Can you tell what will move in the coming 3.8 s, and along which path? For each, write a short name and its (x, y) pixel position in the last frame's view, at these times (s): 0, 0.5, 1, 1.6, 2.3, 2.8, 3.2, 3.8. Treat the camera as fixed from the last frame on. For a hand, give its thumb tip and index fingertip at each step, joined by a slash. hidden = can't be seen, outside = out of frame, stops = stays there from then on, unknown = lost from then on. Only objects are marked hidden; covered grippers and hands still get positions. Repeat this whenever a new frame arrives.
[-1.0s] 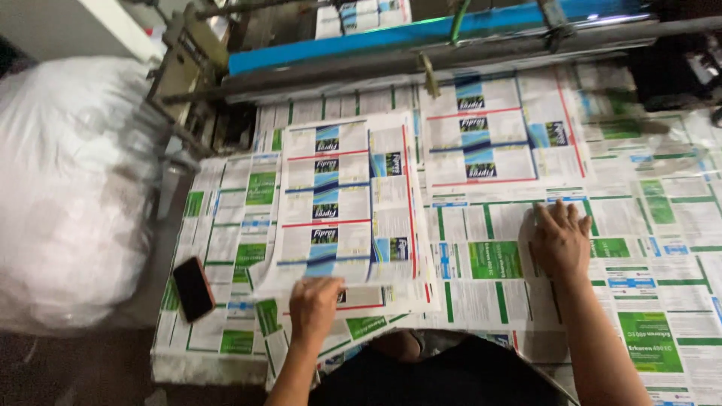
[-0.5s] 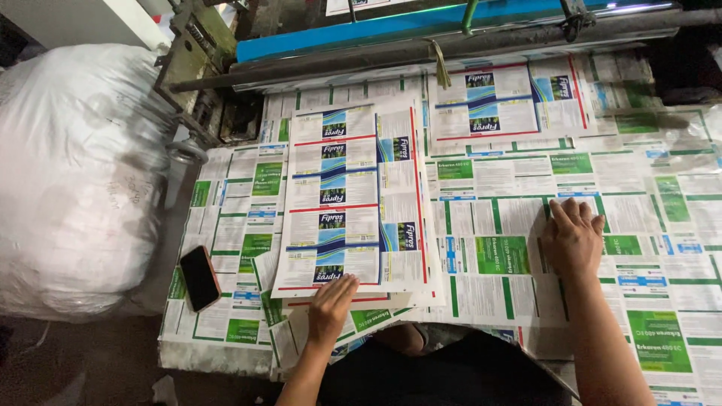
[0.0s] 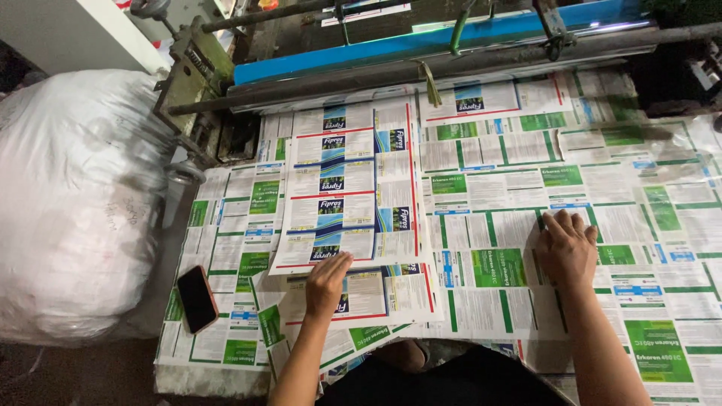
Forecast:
Fipros printed label sheet: (347, 184) (349, 151) (358, 25) stops
Fipros printed label sheet: (367, 289) (367, 289) (365, 259) (399, 262) (491, 218) (463, 215) (503, 199) (529, 176)
left hand: (340, 263)/(350, 256) (339, 223)/(349, 214) (393, 351)/(375, 299) (427, 372)/(427, 366) (364, 304)/(343, 277) stops
right hand: (544, 233)/(545, 216) (545, 233)/(547, 218) (545, 236)/(549, 218) (432, 365)/(418, 329) (553, 318)/(537, 293) (510, 320)/(497, 293) (539, 289)/(532, 271) (545, 268)/(543, 250)

